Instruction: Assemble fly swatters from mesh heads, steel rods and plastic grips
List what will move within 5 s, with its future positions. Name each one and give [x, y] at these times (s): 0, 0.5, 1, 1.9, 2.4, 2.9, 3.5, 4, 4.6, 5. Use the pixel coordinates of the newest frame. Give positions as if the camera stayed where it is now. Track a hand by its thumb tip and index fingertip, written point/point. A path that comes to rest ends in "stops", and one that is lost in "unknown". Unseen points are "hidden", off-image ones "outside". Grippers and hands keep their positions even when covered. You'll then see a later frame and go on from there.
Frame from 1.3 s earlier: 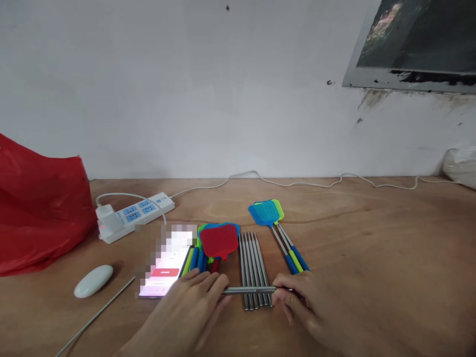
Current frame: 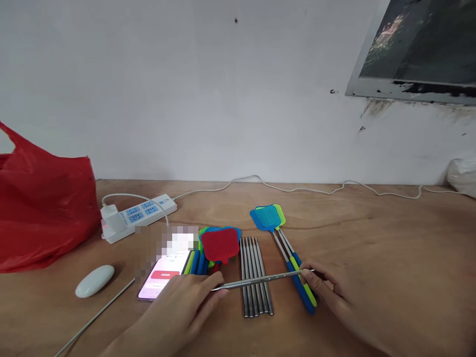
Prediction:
steel telescopic rod: [253, 281] [249, 293] [249, 300] [287, 277] [263, 261] [265, 270] [267, 272] [268, 272] [268, 271] [267, 269]
left hand: [224, 287]/[217, 304] [209, 298]/[201, 318] [228, 301]/[219, 321] [217, 292]/[235, 290] [224, 297]/[234, 302] [228, 300]/[248, 286] [235, 301]/[253, 279] [221, 306]/[254, 279] [239, 311]/[248, 280] [252, 317]/[249, 284]
right hand: [300, 271]/[304, 293] [301, 286]/[304, 295] [279, 295]/[283, 307] [278, 229]/[277, 234] [266, 256]/[255, 247] [266, 266]/[254, 257] [268, 265]/[255, 252] [261, 329]/[252, 273] [272, 304]/[279, 288] [268, 310]/[278, 297]

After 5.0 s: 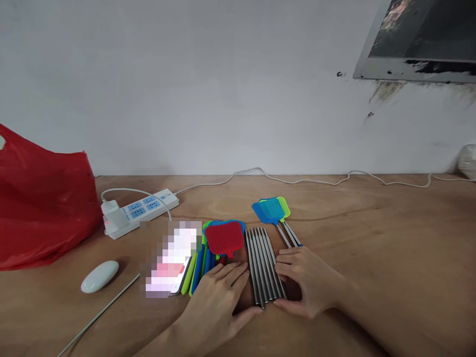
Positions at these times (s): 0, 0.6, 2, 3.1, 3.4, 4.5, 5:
steel telescopic rod: [285, 240] [285, 240] [285, 240] [311, 281] [315, 305] [322, 294] [314, 282]
blue mesh swatter head: [268, 210] [268, 210] [268, 210] [253, 219] [235, 248] [225, 227] [241, 266]
blue plastic grip: [316, 290] [316, 290] [316, 290] [351, 314] [356, 331] [362, 329] [339, 325]
left hand: [260, 310]/[256, 277] [251, 299]/[254, 277] [245, 294]/[255, 290] [226, 277]/[239, 279] [206, 240]/[209, 245] [211, 232]/[211, 232] [226, 242]/[224, 246]
right hand: [276, 302]/[286, 290] [281, 295]/[286, 287] [284, 250]/[283, 252] [279, 243]/[275, 255] [272, 269]/[275, 280] [277, 254]/[286, 272] [278, 257]/[263, 262]

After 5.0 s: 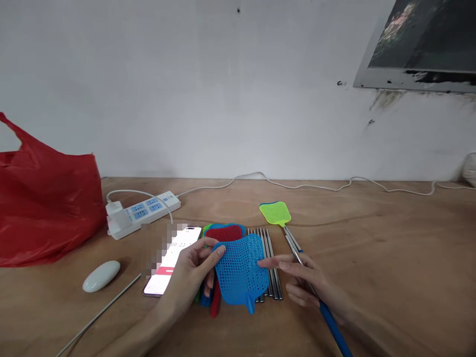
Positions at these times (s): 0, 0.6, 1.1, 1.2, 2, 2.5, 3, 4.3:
steel telescopic rod: [311, 286] [316, 282] [314, 279] [314, 280] [315, 279] [275, 267] [270, 271] [294, 255]
blue mesh swatter head: [241, 270] [237, 234] [228, 237] stops
blue plastic grip: [335, 330] [330, 319] [328, 315] [328, 316] [321, 314] [253, 283] [248, 287] [243, 303]
left hand: [226, 245]/[224, 249] [223, 248]/[227, 241] [217, 252]/[224, 238] [215, 251]/[222, 241] [214, 259]/[224, 250] [237, 282]/[237, 278] [239, 297]/[233, 309] [238, 299]/[232, 301]
right hand: [278, 261]/[262, 266] [284, 244]/[270, 244] [284, 246]/[272, 248] [283, 247]/[272, 249] [294, 236]/[279, 254] [285, 238]/[274, 265] [285, 240]/[274, 267] [302, 231]/[292, 253]

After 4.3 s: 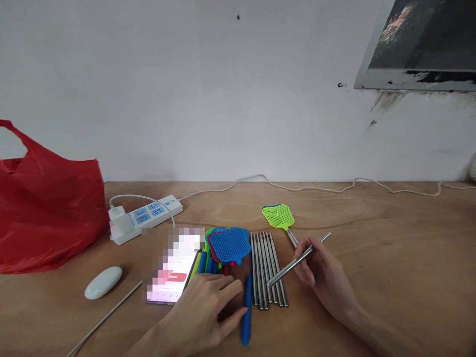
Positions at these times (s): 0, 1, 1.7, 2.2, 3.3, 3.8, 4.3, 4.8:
steel telescopic rod: [299, 260] [299, 260] [279, 271] [262, 267] [260, 283] [261, 289] [258, 300] [259, 297]
blue plastic grip: [247, 310] [226, 302] [230, 293] [233, 275] stops
left hand: [242, 306]/[236, 308] [235, 287]/[230, 300] [245, 295]/[237, 298] [233, 281]/[232, 297] [242, 285]/[230, 299] [244, 296]/[246, 302] [250, 306]/[244, 320] [236, 300]/[231, 314]
right hand: [306, 235]/[296, 257] [307, 234]/[297, 256] [284, 255]/[281, 269] [283, 253]/[280, 257] [280, 278]/[294, 296] [284, 286]/[290, 303] [275, 297]/[297, 319] [302, 295]/[309, 317]

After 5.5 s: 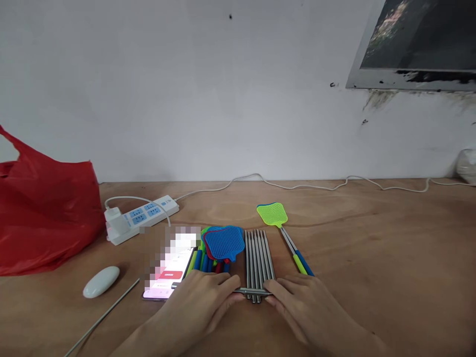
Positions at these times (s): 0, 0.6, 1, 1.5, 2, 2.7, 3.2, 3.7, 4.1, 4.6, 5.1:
steel telescopic rod: [251, 291] [254, 298] [258, 303] [261, 309] [259, 299] [256, 296] [254, 306] [248, 303] [255, 294] [253, 301] [255, 299]
left hand: [240, 293]/[230, 305] [240, 298]/[231, 311] [247, 306]/[238, 318] [242, 309]/[235, 322] [243, 299]/[233, 310] [232, 296]/[224, 313] [236, 309]/[231, 324] [233, 303]/[224, 319] [222, 297]/[216, 314] [234, 303]/[225, 317] [235, 305]/[226, 316]
right hand: [274, 295]/[271, 307] [273, 296]/[276, 315] [273, 304]/[279, 325] [284, 308]/[289, 332] [287, 300]/[289, 321] [288, 299]/[289, 320] [280, 307]/[280, 327] [275, 305]/[275, 315] [296, 293]/[299, 308] [281, 303]/[284, 317] [284, 298]/[291, 316]

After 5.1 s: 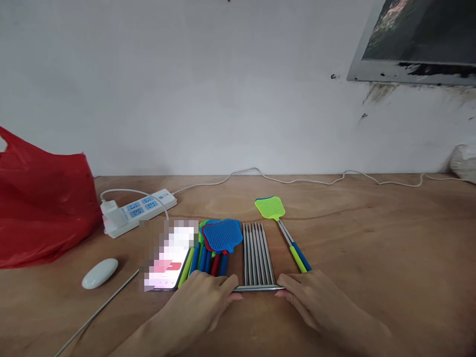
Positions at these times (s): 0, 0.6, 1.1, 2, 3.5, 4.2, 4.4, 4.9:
steel telescopic rod: [253, 288] [255, 288] [251, 282] [296, 259] [275, 262] [271, 251] stops
left hand: [234, 294]/[225, 304] [234, 291]/[224, 305] [237, 289]/[228, 301] [243, 295]/[253, 291] [241, 301]/[257, 282] [242, 301]/[260, 280] [240, 303]/[260, 280] [238, 299]/[255, 280]
right hand: [281, 286]/[288, 302] [296, 283]/[295, 306] [285, 279]/[286, 297] [276, 225]/[276, 220] [276, 258]/[269, 253] [273, 250]/[266, 249] [275, 252]/[265, 250] [287, 241]/[282, 234]

